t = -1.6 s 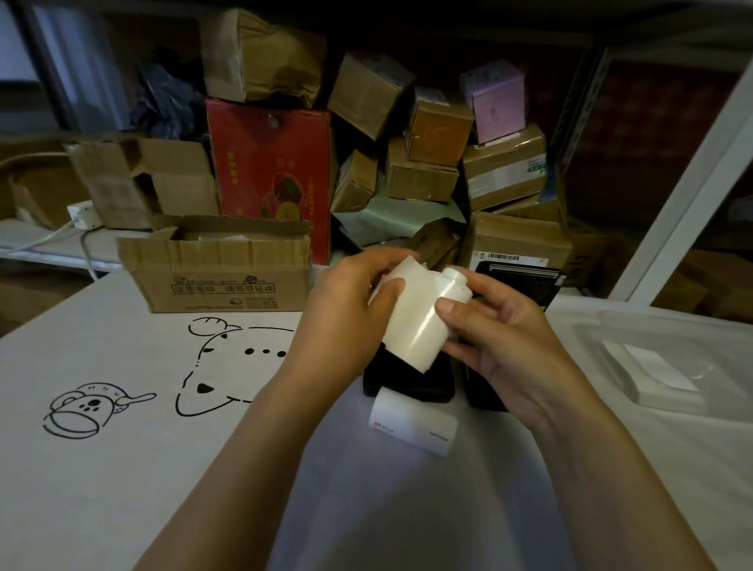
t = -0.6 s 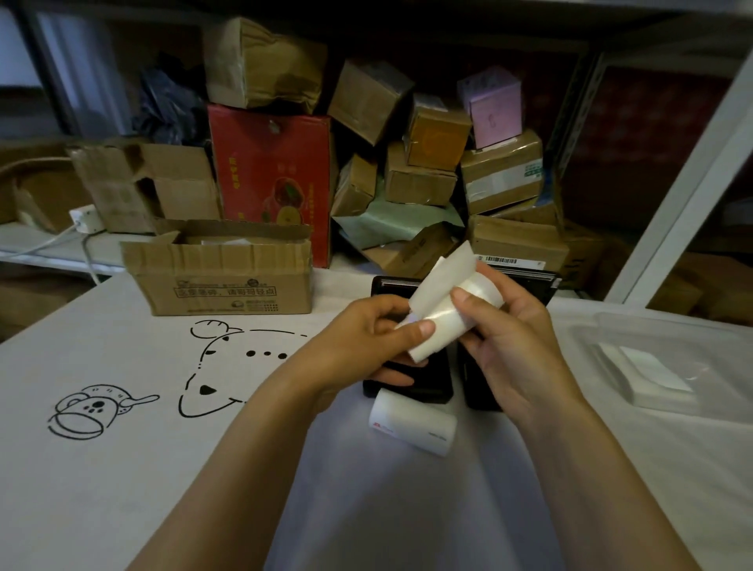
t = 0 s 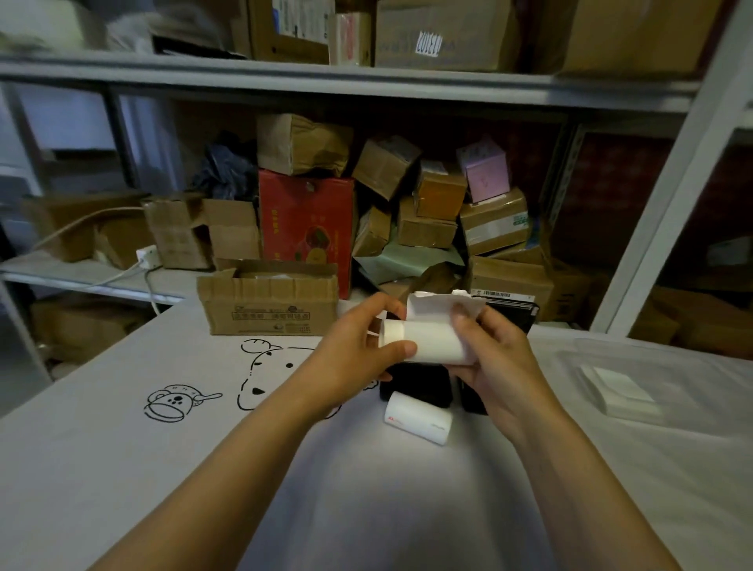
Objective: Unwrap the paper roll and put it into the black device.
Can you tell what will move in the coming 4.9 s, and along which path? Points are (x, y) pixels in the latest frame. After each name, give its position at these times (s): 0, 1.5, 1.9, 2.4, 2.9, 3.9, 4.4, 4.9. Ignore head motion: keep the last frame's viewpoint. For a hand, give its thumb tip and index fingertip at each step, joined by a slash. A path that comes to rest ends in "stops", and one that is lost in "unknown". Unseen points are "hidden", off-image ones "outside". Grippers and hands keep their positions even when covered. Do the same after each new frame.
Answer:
white paper roll: (426, 339) (416, 321) (413, 324) (410, 325) (407, 323) (420, 325) (420, 326) (409, 342)
left hand: (415, 339)/(409, 311) (409, 321)/(403, 296) (408, 329)/(399, 297) (407, 318)/(409, 299) (408, 319)/(410, 293) (401, 327)/(423, 302) (413, 323)/(420, 299) (397, 325)/(388, 293)
right hand: (453, 309)/(449, 295) (445, 337)/(421, 290) (422, 335)/(418, 289) (407, 312)/(410, 275) (407, 312)/(416, 275) (433, 323)/(414, 311) (449, 312)/(437, 291) (433, 318)/(429, 311)

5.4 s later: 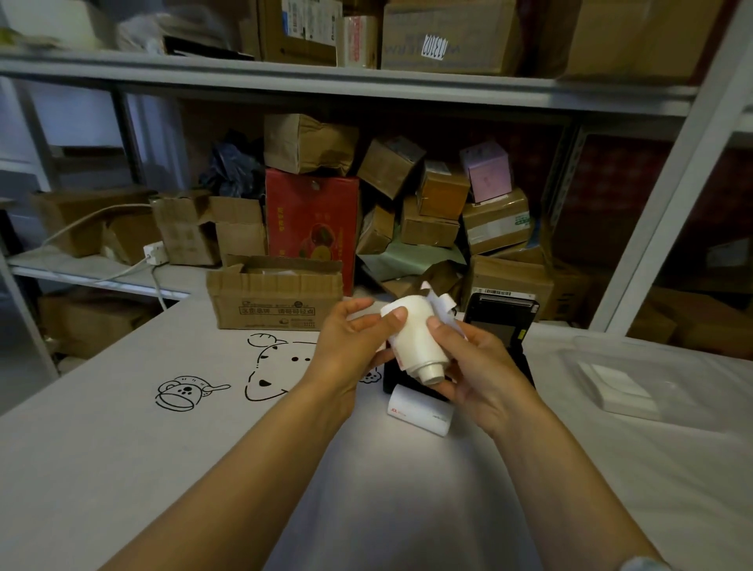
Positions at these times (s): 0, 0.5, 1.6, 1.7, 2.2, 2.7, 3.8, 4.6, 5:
white paper roll: (416, 338) (420, 330) (388, 351) (386, 353) (387, 344) (385, 352) (395, 361) (410, 347) (422, 353)
left hand: (401, 306)/(380, 295) (404, 320)/(408, 320) (402, 340)/(395, 338) (396, 344)/(393, 343) (399, 339)/(389, 339) (406, 340)/(393, 343) (411, 322)/(422, 346) (399, 338)/(406, 326) (416, 345)/(428, 325)
right hand: (426, 317)/(424, 316) (428, 314)/(429, 311) (441, 309)/(435, 304) (445, 312)/(437, 310) (425, 315)/(413, 318) (427, 315)/(417, 311) (400, 370)/(398, 336) (415, 349)/(414, 315) (425, 342)/(424, 323)

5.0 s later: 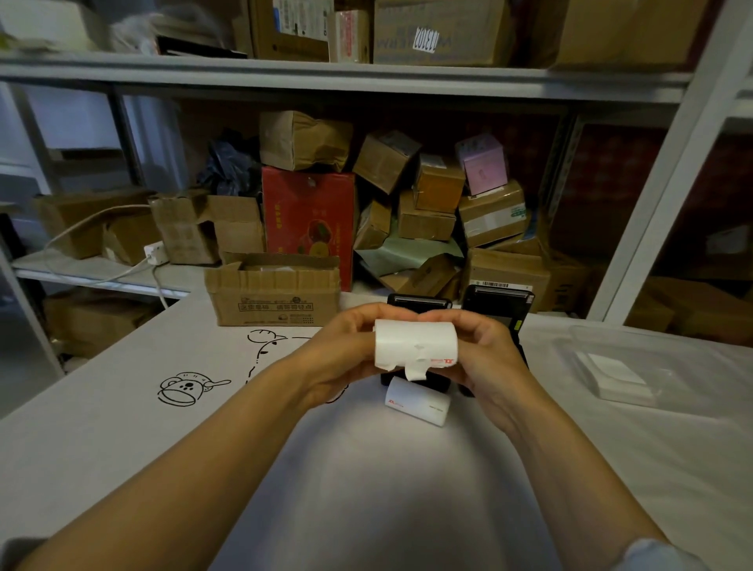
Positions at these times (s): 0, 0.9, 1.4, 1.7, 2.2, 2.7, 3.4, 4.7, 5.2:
white paper roll: (415, 344) (418, 345) (426, 347) (417, 339) (421, 343) (430, 395) (450, 349) (415, 348) (414, 349)
white paper roll: (418, 401) (418, 401) (418, 401) (418, 401) (418, 401) (418, 403) (419, 405) (465, 395) (465, 395)
left hand: (410, 336)/(421, 316) (387, 306)/(403, 333) (409, 315)/(410, 310) (420, 308)/(404, 303) (424, 326)/(406, 303) (433, 370)/(426, 359) (414, 418)/(423, 371) (404, 340)/(386, 331) (404, 324)/(394, 328)
right hand: (419, 333)/(417, 314) (432, 325)/(432, 308) (438, 310)/(431, 313) (431, 307)/(431, 298) (434, 310)/(433, 303) (437, 360)/(439, 356) (457, 321)/(461, 319) (422, 325)/(424, 327) (421, 331)/(424, 325)

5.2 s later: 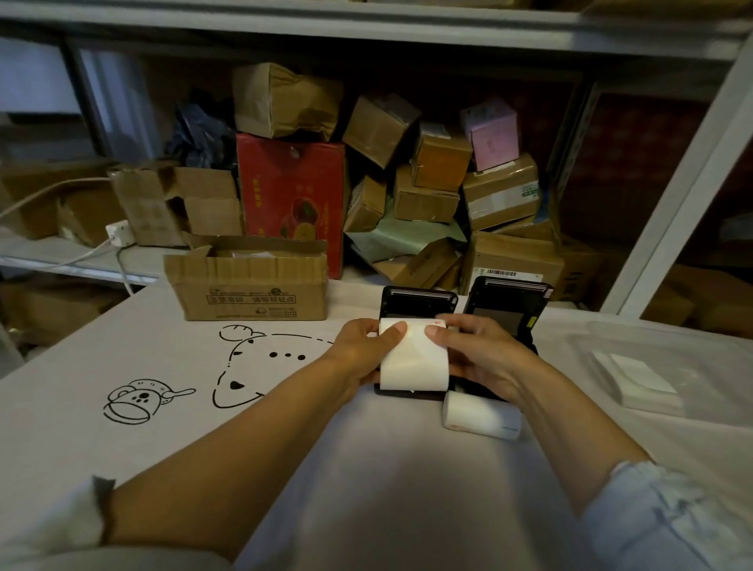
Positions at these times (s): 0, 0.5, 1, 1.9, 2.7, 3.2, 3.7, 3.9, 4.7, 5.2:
white paper roll: (413, 352) (414, 354) (411, 360) (412, 359) (414, 345) (413, 353) (414, 358) (413, 361) (415, 360) (435, 358)
left hand: (403, 324)/(390, 326) (398, 347)/(386, 334) (397, 363)/(390, 337) (398, 345)/(388, 337) (402, 325)/(392, 331) (388, 356)/(387, 342) (390, 360)/(386, 340) (390, 356)/(384, 327) (378, 372)/(403, 343) (436, 376)/(447, 350)
right hand: (422, 331)/(425, 322) (425, 341)/(439, 328) (423, 347)/(434, 338) (425, 357)/(430, 329) (427, 340)/(436, 327) (427, 350)/(439, 335) (427, 346)/(430, 322) (429, 339)/(428, 326) (439, 338)/(436, 341) (474, 431)/(467, 391)

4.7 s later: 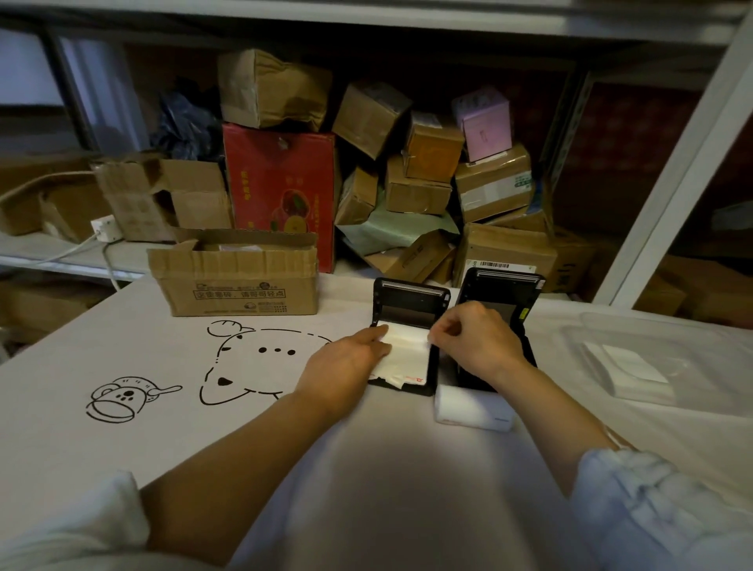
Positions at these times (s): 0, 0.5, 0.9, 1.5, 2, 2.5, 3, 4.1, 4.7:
white paper roll: (404, 353) (423, 351) (408, 367) stops
white paper roll: (474, 409) (475, 413) (474, 424) (504, 392) (510, 366) (503, 376) (497, 385) (483, 370) (478, 370)
left hand: (369, 366)/(394, 336) (427, 369)/(439, 342) (454, 429)/(462, 378) (479, 400)/(482, 341) (478, 367)/(490, 322) (494, 370)/(491, 328) (493, 382)/(481, 352) (463, 340)/(455, 330) (466, 328)/(449, 328)
right hand: (430, 331)/(428, 334) (466, 423)/(459, 384) (472, 434)/(464, 394) (499, 364)/(488, 361) (512, 327)/(498, 333) (498, 322)/(479, 347) (489, 329)/(473, 356) (483, 320)/(464, 349) (480, 317)/(461, 347)

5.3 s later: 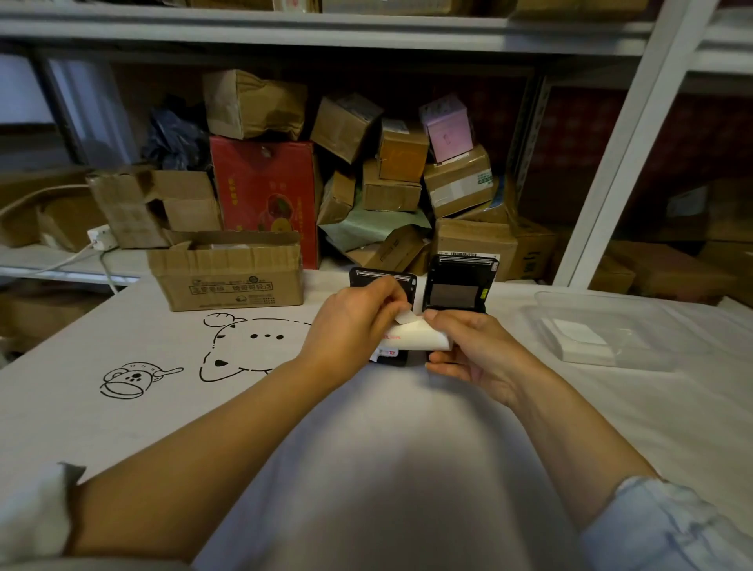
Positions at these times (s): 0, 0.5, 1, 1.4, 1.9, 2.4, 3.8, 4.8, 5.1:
white paper roll: (416, 334) (419, 335) (420, 337) (415, 339) (420, 346) (422, 346) (416, 324) (407, 331) (404, 350)
left hand: (401, 301)/(402, 304) (420, 341)/(426, 307) (412, 328)/(420, 316) (417, 335)/(426, 310) (416, 336)/(417, 313) (419, 348)/(415, 310) (414, 327)/(427, 300) (413, 343)/(407, 305) (408, 363)/(402, 324)
right hand: (421, 310)/(418, 314) (423, 306)/(419, 313) (424, 338)/(422, 319) (422, 347)/(416, 315) (429, 340)/(422, 330) (420, 341)/(424, 330) (436, 313)/(427, 306) (420, 330)/(412, 305) (409, 353)/(405, 335)

